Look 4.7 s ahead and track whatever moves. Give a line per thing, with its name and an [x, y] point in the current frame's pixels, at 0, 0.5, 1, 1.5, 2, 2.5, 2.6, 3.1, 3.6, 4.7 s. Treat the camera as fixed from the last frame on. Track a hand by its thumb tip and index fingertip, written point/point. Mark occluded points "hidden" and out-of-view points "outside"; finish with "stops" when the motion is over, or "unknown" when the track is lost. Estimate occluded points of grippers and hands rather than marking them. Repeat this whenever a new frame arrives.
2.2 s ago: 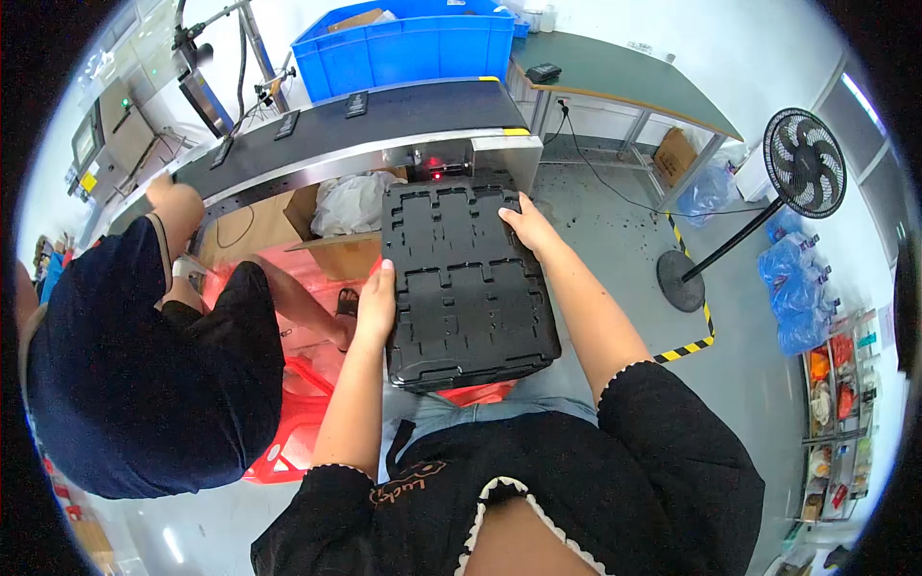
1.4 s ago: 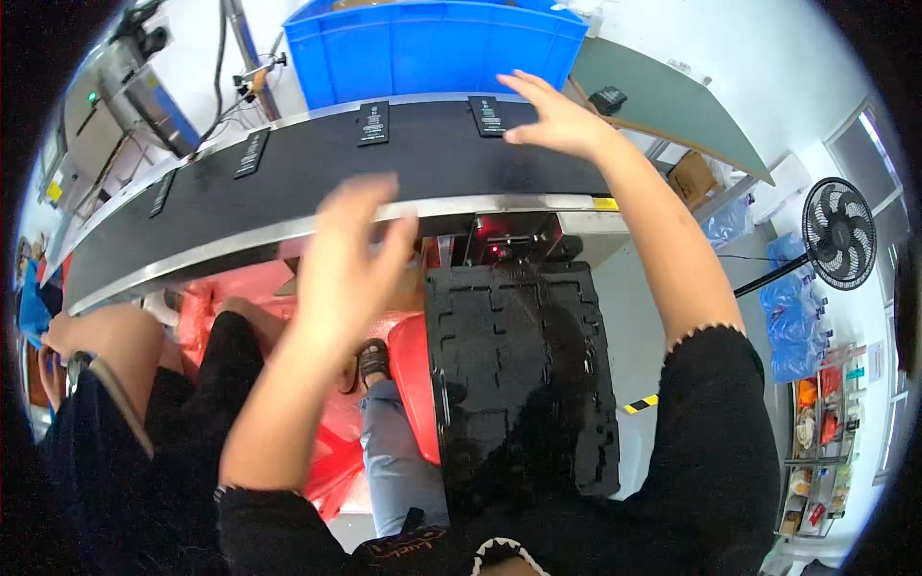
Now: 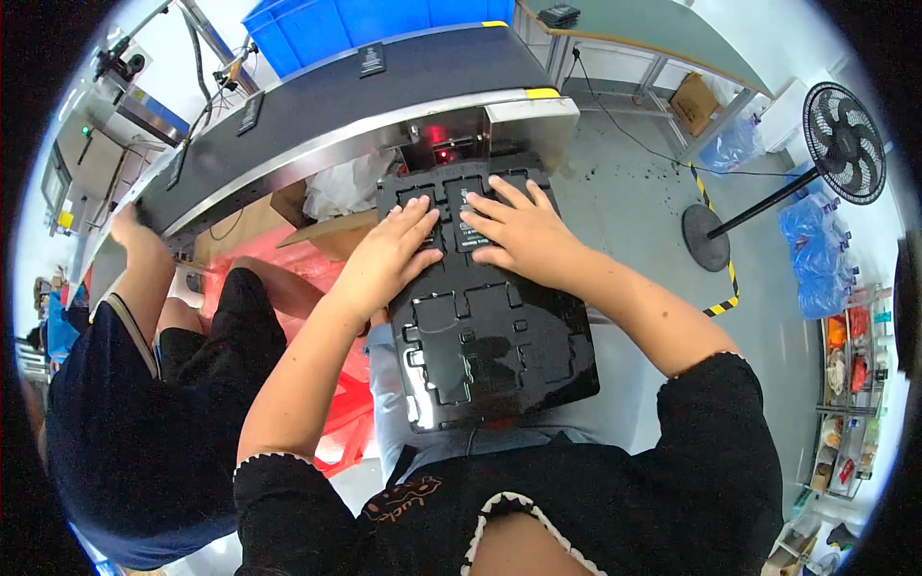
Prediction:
black plastic tray: hidden hidden hidden [162, 226] [162, 226] [162, 226] [162, 226] [162, 226] [162, 226] [371, 102]
black phone battery: [372, 59] [431, 46] [490, 60] [511, 215] [511, 207] [520, 208] stops
black phone battery: [251, 114] [251, 114] [331, 90] [386, 85] [438, 355] [441, 347] stops
black phone battery: [176, 167] [176, 167] [176, 167] [176, 167] [176, 167] [176, 167] [176, 167] [359, 240] [549, 323] [532, 313]
black phone battery: hidden [171, 163] [171, 163] [171, 163] [171, 163] [171, 163] [171, 163] [285, 204] [463, 277] [485, 324]
left hand: [433, 257]/[436, 210] [292, 100]/[296, 43] [343, 98]/[341, 55] [385, 111]/[367, 53] [431, 403]/[434, 329] [388, 292]/[399, 226] [315, 180]/[316, 121] [351, 84]/[361, 50] [446, 295]/[478, 190] [278, 121]/[304, 134]
right hand: [478, 255]/[469, 214] [439, 55]/[415, 7] [505, 42]/[497, 13] [519, 260]/[512, 211] [522, 257]/[512, 228] [464, 111]/[453, 69] [438, 76]/[429, 8] [475, 18]/[467, 3] [546, 299]/[527, 281] [540, 362]/[533, 323]

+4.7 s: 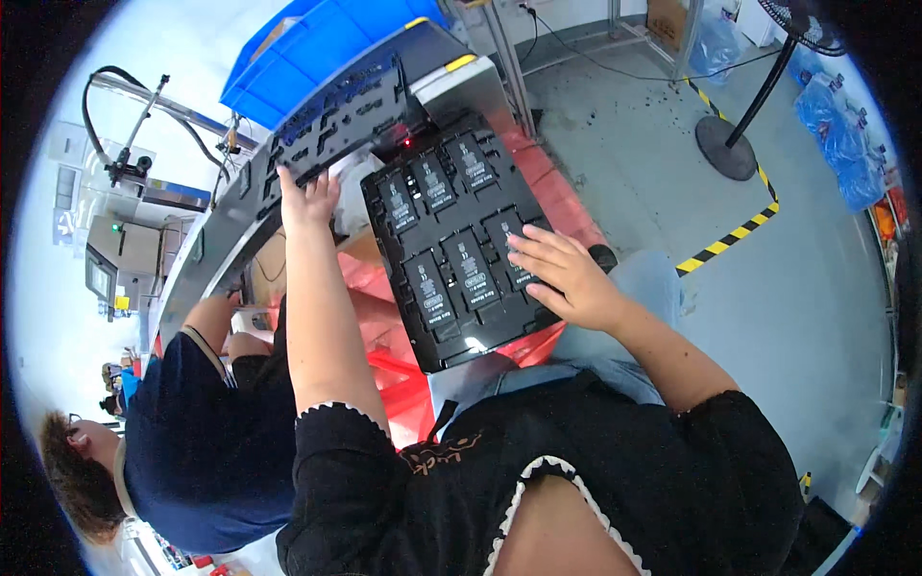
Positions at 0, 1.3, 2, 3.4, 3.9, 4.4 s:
black plastic tray: [334, 127] [463, 240] stops
black phone battery: [245, 179] [245, 179] [383, 51] [435, 184] stops
black phone battery: [199, 245] [199, 245] [276, 136] [398, 208] stops
black phone battery: hidden [199, 238] [199, 238] [199, 238] [199, 238] [431, 129]
black phone battery: hidden hidden [199, 236] [199, 236] [199, 236] [292, 127]
left hand: [276, 165]/[304, 167] [405, 239]/[391, 228] [291, 141]/[261, 113] [414, 239]/[399, 201] [416, 251]/[413, 218] [302, 130]/[295, 114]
right hand: [533, 292]/[514, 256] [491, 165]/[500, 112] [382, 44]/[372, 30] [347, 81]/[345, 69] [333, 94]/[333, 76] [459, 124]/[447, 117]

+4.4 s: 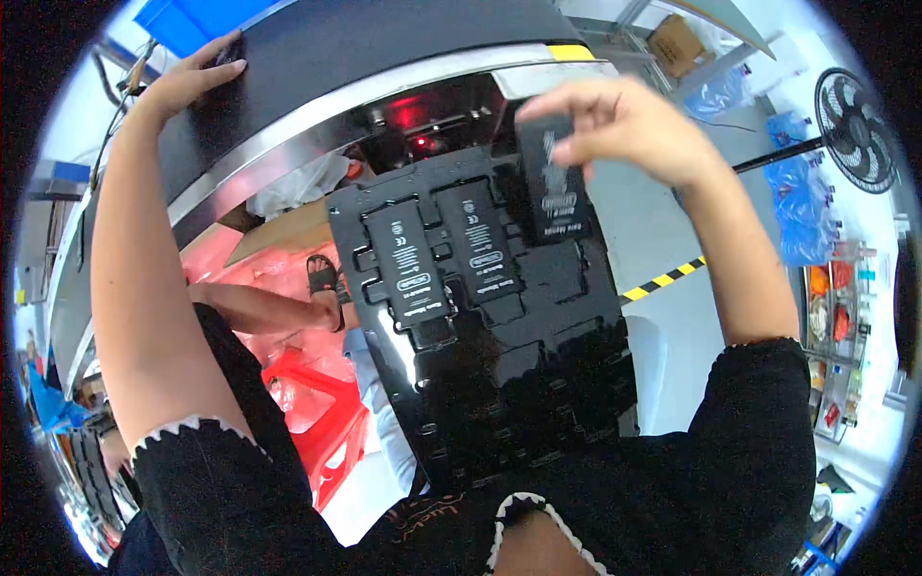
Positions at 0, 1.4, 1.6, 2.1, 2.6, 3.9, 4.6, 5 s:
black plastic tray: [92, 472] [92, 472] [92, 472] [92, 472] hidden [261, 101] [492, 308] [492, 314]
black phone battery: [553, 176] [554, 228] [554, 228] [554, 228] [554, 228] [554, 228] hidden hidden
black phone battery: [223, 58] [464, 416] [466, 424] [466, 424] [466, 424] [466, 424] hidden hidden
black phone battery: [119, 191] [119, 191] [119, 191] [438, 315] [603, 370] [577, 353] hidden hidden
black phone battery: hidden hidden hidden hidden [279, 17] [520, 375] hidden hidden
left hand: [237, 65]/[234, 37] [485, 452]/[458, 383] [495, 457]/[471, 396] [240, 67]/[185, 7] [293, 32]/[283, 11] [296, 341]/[307, 288] [353, 279]/[353, 253] [365, 285]/[365, 261]
right hand: [558, 159]/[525, 127] [479, 125]/[471, 66] [325, 26]/outside outside [607, 374]/[593, 326] [423, 159]/[360, 132] [566, 223]/[574, 199] [579, 219]/[577, 219]

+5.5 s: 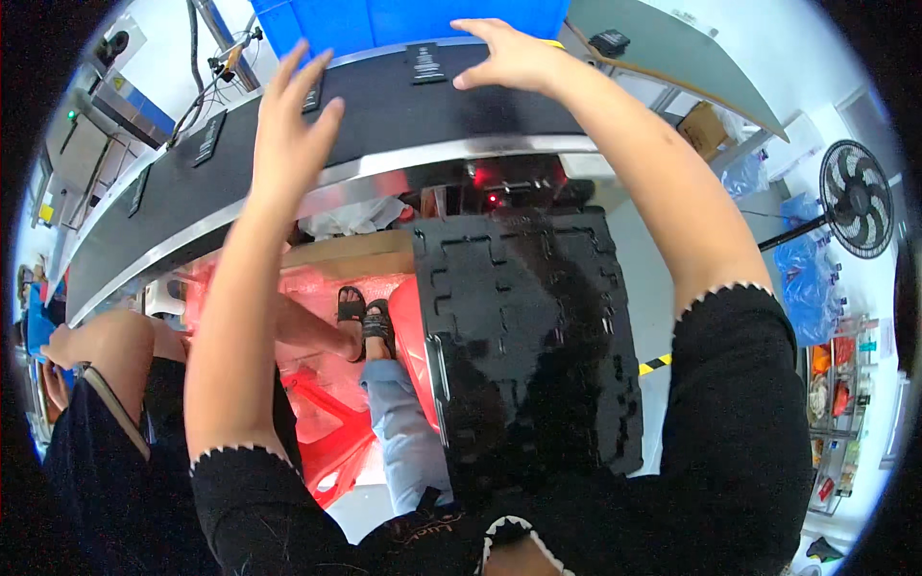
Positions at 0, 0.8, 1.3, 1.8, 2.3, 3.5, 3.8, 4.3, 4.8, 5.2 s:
black phone battery: [425, 62] [541, 281] [536, 288] [537, 280] stops
black phone battery: [310, 91] [480, 264] [477, 293] stops
black phone battery: [140, 190] [140, 190] [140, 190] [140, 190] [348, 67] [498, 418] [499, 428] stops
black phone battery: hidden [182, 181] [182, 181] [182, 181] [182, 181] [182, 181] [436, 59] [526, 85] [609, 411] [602, 398]
black phone battery: hidden hidden hidden [172, 174] [172, 174] [172, 174] [244, 125] [336, 85] [543, 420] [549, 415]
left hand: [334, 102]/[330, 53] [470, 304]/[480, 204] [487, 327]/[472, 265] [421, 192]/[434, 137] [354, 92]/[351, 53] [503, 464]/[498, 397] [319, 93]/[333, 38] [336, 92]/[342, 46] [520, 456]/[547, 381] [528, 403]/[531, 360]
right hand: [458, 80]/[449, 22] [538, 258]/[520, 229] [535, 313]/[521, 266] [492, 88]/[487, 17] [541, 30]/[536, 11] [550, 170]/[537, 129] [445, 80]/[429, 17] [538, 86]/[540, 15] [605, 442]/[596, 385] [590, 426]/[589, 401]

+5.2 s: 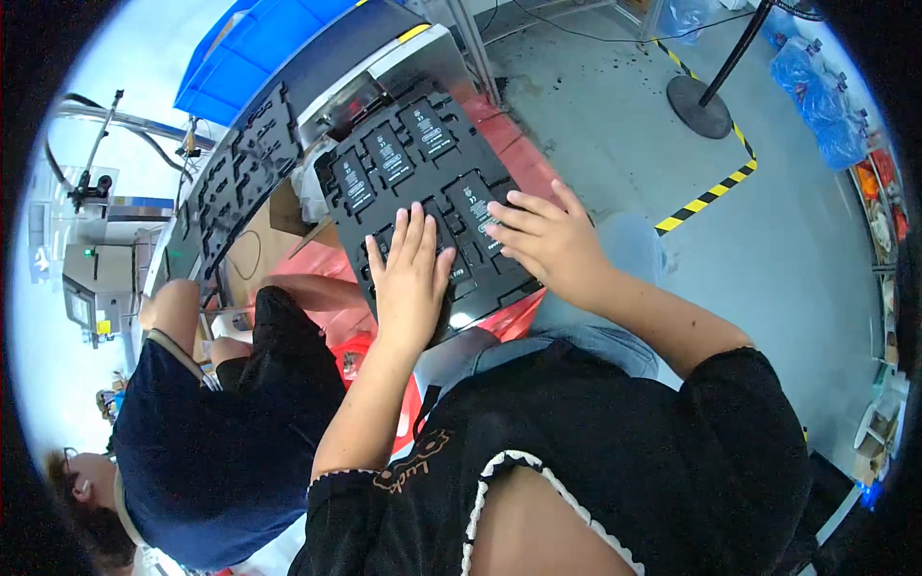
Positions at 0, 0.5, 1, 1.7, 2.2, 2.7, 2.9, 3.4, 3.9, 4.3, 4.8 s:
black plastic tray: [242, 173] [284, 134] [397, 221] [434, 213] stops
black phone battery: [184, 219] [184, 219] [184, 219] [184, 219] [184, 219] [222, 97] [339, 129] [386, 155] stops
black phone battery: hidden [175, 228] [175, 228] [175, 228] [175, 228] [223, 118] [239, 113] [320, 175] [342, 179] [353, 180] [353, 180]
black phone battery: hidden hidden hidden [178, 217] [178, 217] [178, 217] [178, 217] [178, 217] [178, 217] [311, 58] [420, 131]
black phone battery: hidden hidden hidden hidden hidden [173, 223] [173, 223] [173, 223] [173, 223] [230, 146] [254, 117]
left hand: [445, 255]/[426, 216] [251, 173]/[297, 182] [291, 239]/[316, 231] [353, 228]/[359, 225] [246, 143]/[213, 110] [281, 110]/[263, 92] [287, 119]/[268, 92] [356, 215]/[335, 149] [372, 200]/[354, 158] [241, 155]/[219, 117] [278, 114]/[255, 104]
right hand: [508, 253]/[492, 229] [535, 272]/[529, 254] [578, 208]/[572, 190] [467, 159]/[485, 121] [309, 74]/[269, 44] [341, 62]/[307, 15] [409, 147]/[348, 103] [424, 188]/[416, 163] [317, 79]/[291, 58] [322, 71]/[319, 60] [428, 115]/[415, 108]

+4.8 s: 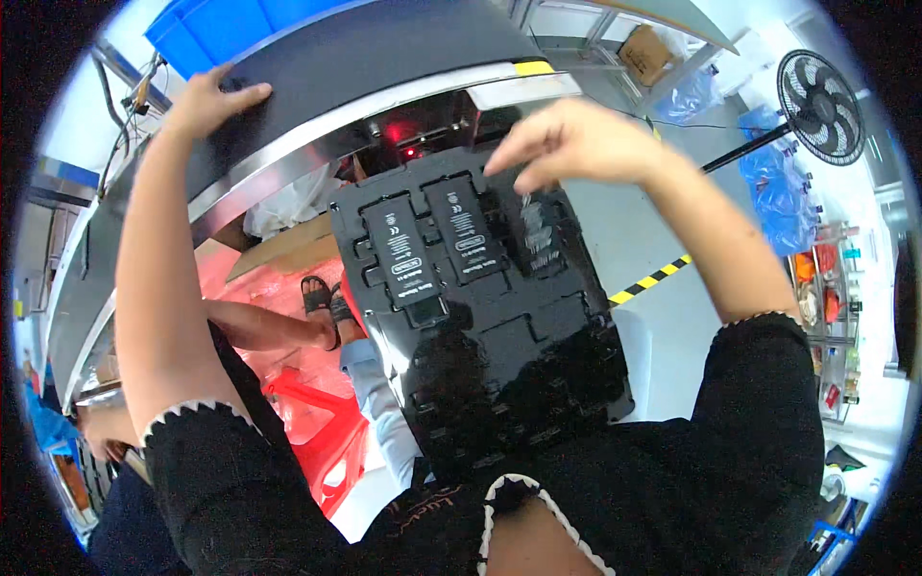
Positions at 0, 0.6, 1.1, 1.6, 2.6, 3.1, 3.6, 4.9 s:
black plastic tray: hidden [245, 325] [245, 325] [245, 325] [245, 325] [245, 325] [263, 134] [515, 363]
black phone battery: [534, 228] [509, 207] [507, 210] [516, 207] [516, 207] [516, 207] [516, 207] hidden
black phone battery: [230, 86] [441, 406] [456, 397] [459, 398] [459, 398] [459, 398] [459, 398] hidden
black phone battery: [62, 286] [62, 286] [62, 286] [305, 41] [569, 345] [563, 344] [556, 326] hidden
black phone battery: [85, 252] [85, 252] [85, 252] [85, 252] [340, 137] [514, 380] [503, 348] hidden
left hand: [264, 92]/[233, 67] [469, 436]/[428, 359] [474, 432]/[460, 372] [166, 150]/[154, 91] [336, 147]/[294, 66] [508, 394]/[492, 330] [200, 183]/[237, 176] [370, 281]/[349, 255]
right hand: [524, 193]/[497, 170] [515, 260]/[499, 222] [515, 240]/[492, 203] [325, 50]/outside [580, 382]/[553, 341] [564, 380]/[553, 341] [569, 366]/[557, 333] [563, 240]/[584, 174]

